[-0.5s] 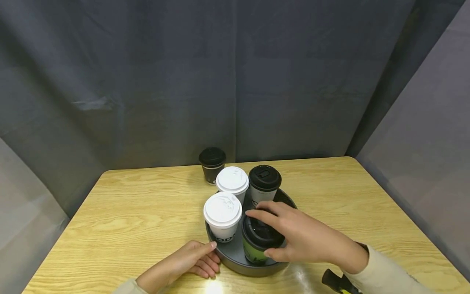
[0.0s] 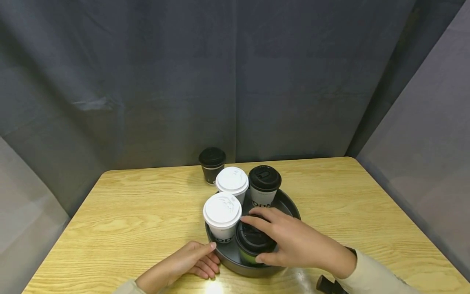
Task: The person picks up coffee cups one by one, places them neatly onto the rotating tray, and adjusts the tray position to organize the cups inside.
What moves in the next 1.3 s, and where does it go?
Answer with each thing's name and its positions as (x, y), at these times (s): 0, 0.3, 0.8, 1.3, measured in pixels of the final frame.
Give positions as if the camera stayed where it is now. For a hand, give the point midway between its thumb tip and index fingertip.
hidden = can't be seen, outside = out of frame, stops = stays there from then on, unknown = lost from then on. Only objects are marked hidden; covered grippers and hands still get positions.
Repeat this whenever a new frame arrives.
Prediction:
left hand: (225, 250) (225, 251) (225, 251) (234, 260)
right hand: (254, 236) (254, 236) (259, 230) (298, 205)

